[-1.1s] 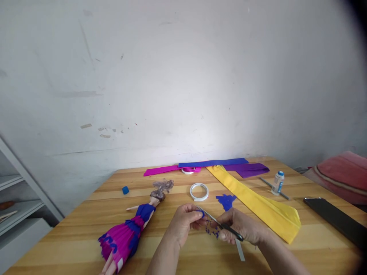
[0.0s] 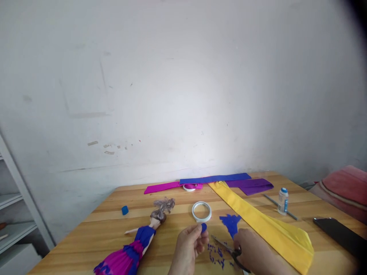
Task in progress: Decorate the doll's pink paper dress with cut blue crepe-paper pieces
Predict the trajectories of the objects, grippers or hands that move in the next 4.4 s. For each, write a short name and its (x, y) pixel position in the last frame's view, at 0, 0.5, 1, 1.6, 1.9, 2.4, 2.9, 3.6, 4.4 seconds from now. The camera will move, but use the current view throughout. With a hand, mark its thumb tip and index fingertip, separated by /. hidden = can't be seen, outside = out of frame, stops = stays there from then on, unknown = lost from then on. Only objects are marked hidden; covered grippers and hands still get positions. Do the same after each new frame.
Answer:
black-handled scissors: (231, 252) (234, 262) stops
small blue crepe-paper petal: (204, 227) (210, 230) (216, 237) (218, 241) (217, 241) (217, 240) (217, 241) (211, 239) (215, 238)
left hand: (202, 226)/(203, 231) (208, 227)/(210, 232) (209, 230)/(215, 236) (215, 239)/(217, 238) (216, 247)/(218, 239) (215, 238)/(218, 241) (214, 241)/(217, 244) (208, 238)/(208, 240) (220, 242)/(217, 235)
right hand: (245, 254)/(237, 251) (227, 236)/(224, 236) (225, 236)/(223, 243) (225, 240)/(220, 244) (226, 240)/(220, 243) (225, 238)/(220, 242) (224, 237)/(218, 240) (218, 241)/(215, 241) (219, 237)/(220, 238)

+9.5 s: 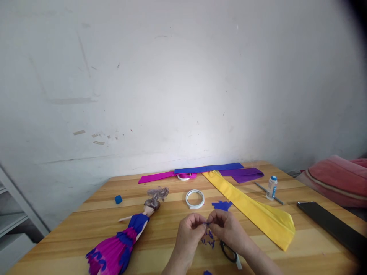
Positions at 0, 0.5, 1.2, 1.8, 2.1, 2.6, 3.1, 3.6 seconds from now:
small blue crepe-paper petal: (207, 224) (207, 223) (207, 223) (208, 222) (207, 224) (207, 225) (207, 225) (137, 270)
left hand: (205, 228)/(206, 225) (205, 226)/(206, 224) (206, 227)/(207, 225) (206, 224)/(204, 222) (205, 225)/(204, 223) (207, 224)/(205, 224) (207, 229)/(205, 225) outside
right hand: (213, 227)/(209, 226) (212, 226)/(209, 229) (213, 227)/(210, 228) (214, 227)/(208, 224) (212, 227)/(207, 226) (212, 225)/(208, 228) (208, 226)/(208, 229) (143, 269)/outside

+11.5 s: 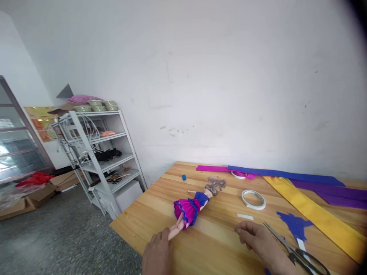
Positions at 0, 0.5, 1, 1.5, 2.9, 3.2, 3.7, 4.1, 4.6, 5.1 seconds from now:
doll in pink and blue paper dress: (192, 207) (196, 206) (194, 201) (190, 198) (180, 199) (187, 199) (196, 205) stops
fan-shaped blue crepe-paper piece: hidden hidden (191, 225) (191, 225) hidden (214, 214) (224, 222) stops
half-oval blue crepe-paper piece: hidden hidden (195, 227) (195, 227) hidden (219, 218) (229, 228) stops
left hand: (168, 244)/(170, 234) (175, 233)/(177, 238) (177, 227)/(179, 235) (173, 224)/(176, 232) (162, 231)/(167, 231) (168, 231)/(173, 230) (183, 240)/(183, 235) unknown
right hand: (238, 230)/(238, 236) (237, 232)/(237, 238) (235, 233)/(235, 240) (235, 239)/(233, 247) unknown

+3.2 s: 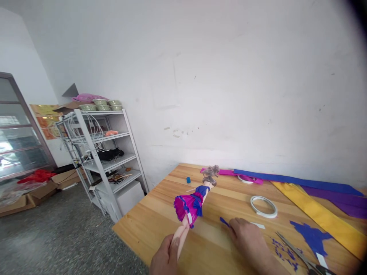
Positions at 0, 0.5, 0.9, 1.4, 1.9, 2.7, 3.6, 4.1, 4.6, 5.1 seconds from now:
doll in pink and blue paper dress: (193, 203) (203, 209) stops
fan-shaped blue crepe-paper piece: (223, 220) (234, 230) (234, 228) (234, 228) (235, 228) (212, 233) (205, 228) (204, 229) (201, 222) (203, 223)
half-oval blue crepe-paper piece: (228, 225) (240, 237) stops
left hand: (175, 238)/(179, 236) (191, 248)/(190, 242) unknown
right hand: (232, 226)/(232, 232) (250, 240)/(248, 245) (251, 229)/(252, 238) (256, 227)/(254, 234) (250, 232)/(248, 240) (219, 238)/(215, 243) (207, 227)/(208, 234) (208, 228)/(205, 234) (216, 233)/(215, 240) (210, 227)/(209, 233)

